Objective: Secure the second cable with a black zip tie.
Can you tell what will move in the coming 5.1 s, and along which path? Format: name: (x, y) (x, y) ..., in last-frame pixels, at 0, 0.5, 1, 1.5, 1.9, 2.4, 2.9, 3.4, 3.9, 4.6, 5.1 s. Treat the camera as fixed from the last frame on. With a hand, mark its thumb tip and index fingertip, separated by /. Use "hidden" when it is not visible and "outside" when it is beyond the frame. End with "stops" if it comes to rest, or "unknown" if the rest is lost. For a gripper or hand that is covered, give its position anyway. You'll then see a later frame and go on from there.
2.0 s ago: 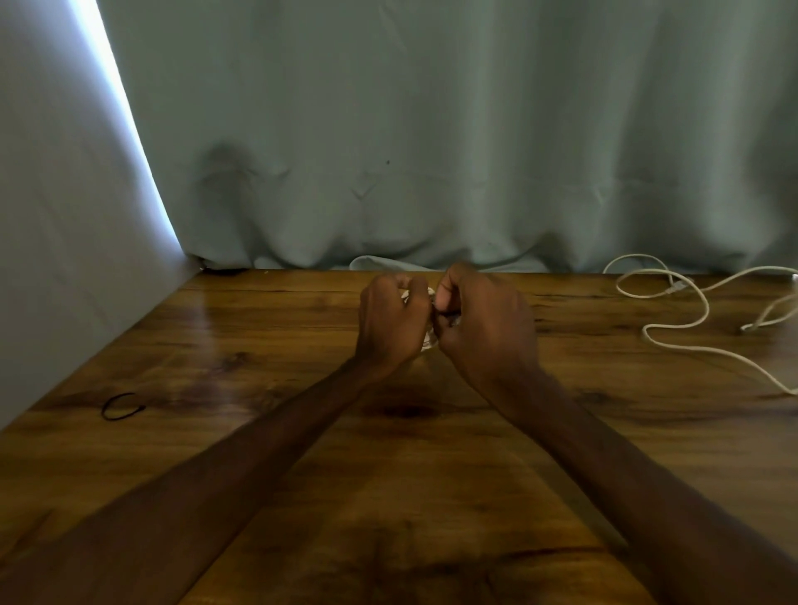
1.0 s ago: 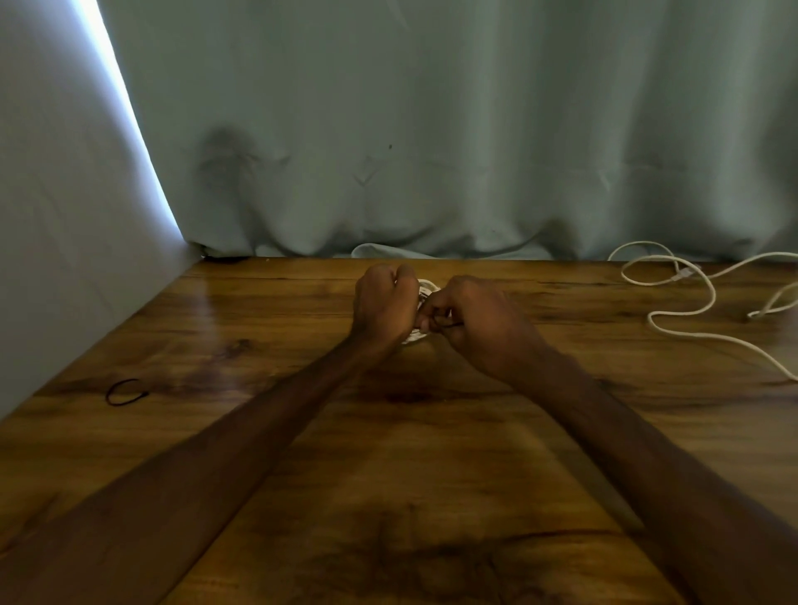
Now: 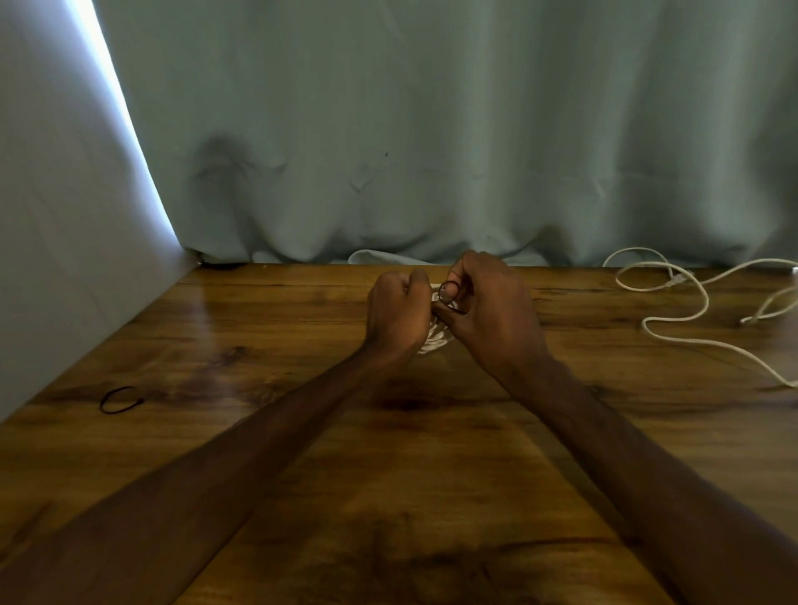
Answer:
coiled white cable: (434, 322) (428, 322) (419, 326) (414, 328) (421, 325) (426, 322) (424, 317) (433, 327) stops
black zip tie: (444, 296) (442, 305) (442, 306) (432, 311) (438, 296) (447, 291) (465, 281) (470, 317) (461, 317) (460, 333) (459, 334)
left hand: (415, 275)/(423, 306) (408, 270)/(417, 304) (400, 278)/(409, 304) (397, 285)/(415, 308) (411, 272)/(416, 303) (411, 271)/(422, 281) (412, 267)/(423, 277) (441, 279)/(442, 287) (426, 270)/(434, 287) (426, 271)/(435, 289) (429, 264)/(436, 282)
right hand: (432, 308)/(451, 292) (441, 303)/(448, 300) (430, 312)/(434, 303) (424, 318)/(425, 302) (438, 306)/(437, 285) (459, 262)/(456, 260) (506, 243)/(493, 241) (474, 259)/(460, 266) (474, 253)/(463, 254) (450, 280)/(445, 282) (451, 275)/(450, 281)

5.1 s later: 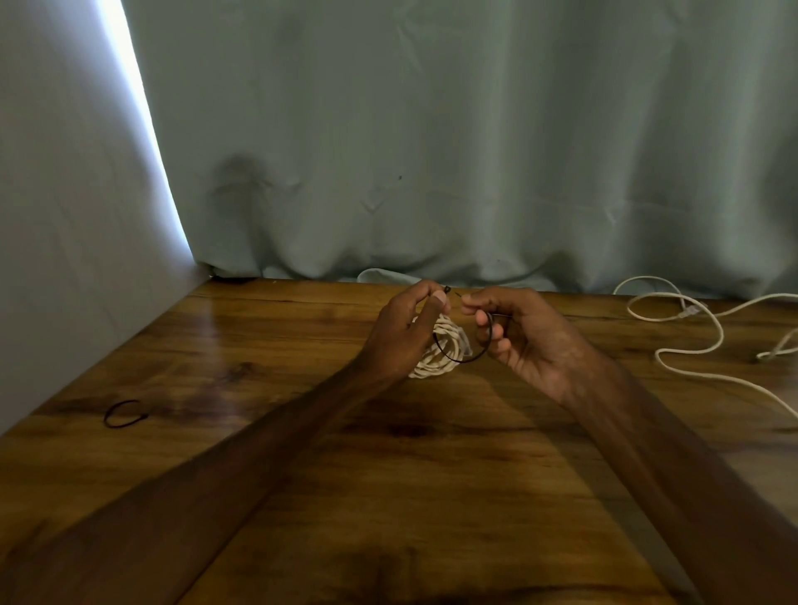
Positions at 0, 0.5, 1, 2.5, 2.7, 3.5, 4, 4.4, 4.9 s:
coiled white cable: (439, 347) (449, 350) (447, 350) (461, 359) (459, 359) (435, 344) (436, 362) (478, 365) (471, 350)
black zip tie: (469, 361) (474, 365) (473, 365) (486, 334) (483, 334) (475, 344) (478, 297) (478, 305) (463, 291)
left hand: (440, 289)/(447, 307) (450, 295)/(457, 312) (449, 297)/(457, 314) (473, 312)/(477, 330) (470, 310)/(474, 328) (435, 295)/(438, 310) (442, 310)/(449, 329) (479, 301)/(495, 324) (454, 288)/(470, 307)
right hand: (463, 301)/(463, 307) (465, 301)/(458, 306) (465, 302)/(459, 306) (496, 283)/(487, 281) (493, 287)/(482, 284) (471, 298)/(456, 304) (511, 252)/(500, 246) (519, 274)/(556, 262) (487, 305)/(486, 298)

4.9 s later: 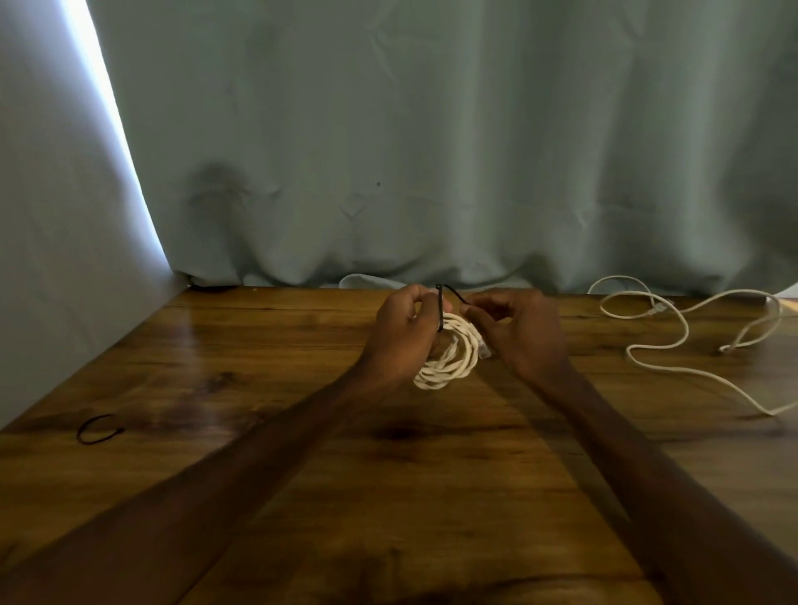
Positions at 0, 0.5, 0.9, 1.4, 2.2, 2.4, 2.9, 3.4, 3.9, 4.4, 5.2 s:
coiled white cable: (450, 352) (444, 352) (448, 350) (433, 341) (427, 332) (428, 332) (410, 339) (467, 354) (470, 361) (428, 343) (417, 335)
black zip tie: (441, 294) (444, 297) (459, 319) (438, 312) (435, 286) (432, 284) (411, 308) (471, 316) (469, 335) (423, 313) (415, 309)
left hand: (432, 292)/(448, 309) (433, 290)/(445, 310) (438, 290)/(441, 302) (414, 285)/(422, 297) (406, 276)/(416, 288) (404, 278)/(418, 289) (389, 286)/(399, 300) (451, 297)/(458, 313) (456, 308)/(460, 317) (411, 290)/(414, 324) (401, 285)/(400, 324)
right hand: (465, 307)/(464, 300) (451, 316)/(446, 318) (452, 321)/(436, 326) (435, 377)/(417, 339) (424, 314)/(424, 290) (425, 309)/(439, 296) (422, 286)/(432, 289) (475, 273)/(473, 289) (451, 318)/(443, 329) (454, 277)/(453, 306) (411, 342)/(399, 359)

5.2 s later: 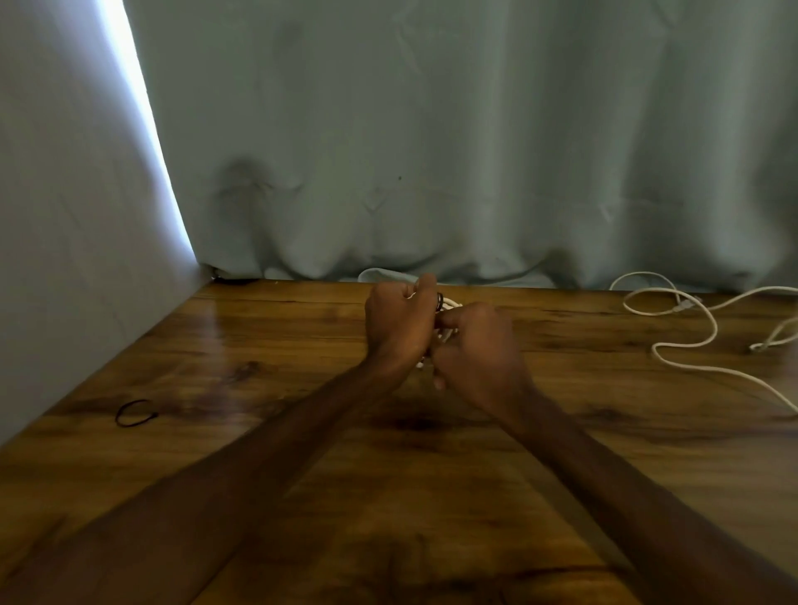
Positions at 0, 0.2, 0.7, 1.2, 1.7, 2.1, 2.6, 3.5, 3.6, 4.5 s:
black zip tie: (439, 302) (445, 304) (441, 295) (441, 297) (440, 303) (447, 296) (459, 302) (464, 318) (466, 319) (471, 319)
left hand: (425, 278)/(423, 316) (429, 279)/(427, 316) (422, 275)/(425, 310) (425, 273)/(424, 306) (424, 279)/(426, 300) (433, 278)/(442, 296) (439, 280)/(447, 290) (441, 291)/(445, 303) (444, 291)/(448, 304) (456, 299)/(456, 312)
right hand: (435, 334)/(423, 351) (439, 338)/(428, 341) (430, 323)/(427, 335) (447, 314)/(446, 328) (463, 291)/(459, 310) (465, 275)/(457, 284) (474, 276)/(467, 272) (459, 293)/(453, 301) stops

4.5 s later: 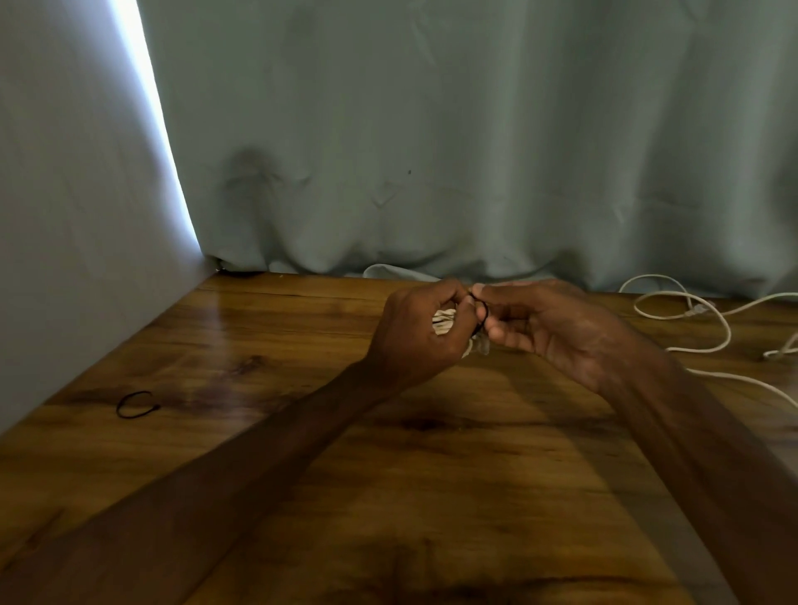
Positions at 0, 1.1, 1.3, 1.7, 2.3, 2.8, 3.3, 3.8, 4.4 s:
coiled white cable: (451, 328) (476, 351) (479, 353) (478, 350) (464, 349) (463, 348) (474, 361) (496, 370) (458, 371)
black zip tie: (481, 318) (492, 325) (491, 332) (489, 326) (475, 322) (472, 330) (482, 326) (496, 334) (459, 333)
left hand: (466, 297)/(466, 311) (480, 308)/(482, 329) (482, 306)/(488, 327) (481, 297)/(491, 321) (474, 313)/(479, 324) (480, 302)/(478, 325) (487, 309)/(499, 327) (491, 317)/(514, 332) (450, 311)/(463, 347)
right hand: (475, 291)/(466, 299) (496, 302)/(485, 286) (498, 300)/(495, 279) (496, 294)/(506, 279) (490, 292)/(493, 281) (490, 303)/(480, 296) (503, 287)/(495, 285) (517, 286)/(507, 288) (453, 297)/(450, 298)

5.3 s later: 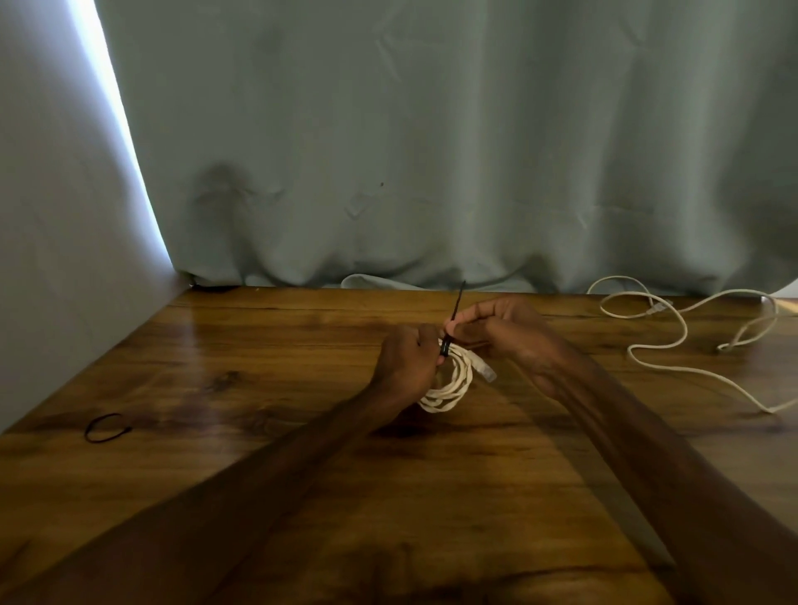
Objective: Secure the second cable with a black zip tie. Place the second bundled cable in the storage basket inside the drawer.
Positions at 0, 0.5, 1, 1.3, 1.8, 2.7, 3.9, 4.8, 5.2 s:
coiled white cable: (446, 378) (448, 384) (435, 374) (441, 370) (437, 366) (623, 419) outside outside outside
black zip tie: (446, 342) (451, 346) (434, 336) (439, 336) (438, 337) (632, 376) outside outside outside
left hand: (424, 322)/(441, 359) (434, 324)/(441, 364) (412, 311)/(422, 353) (418, 309)/(433, 357) (410, 302)/(425, 353) (585, 362)/(579, 403) outside outside outside
right hand: (452, 329)/(446, 328) (450, 331)/(451, 333) (433, 320)/(433, 319) (438, 322)/(437, 325) (445, 349)/(444, 343) (642, 404)/(638, 385) outside outside outside

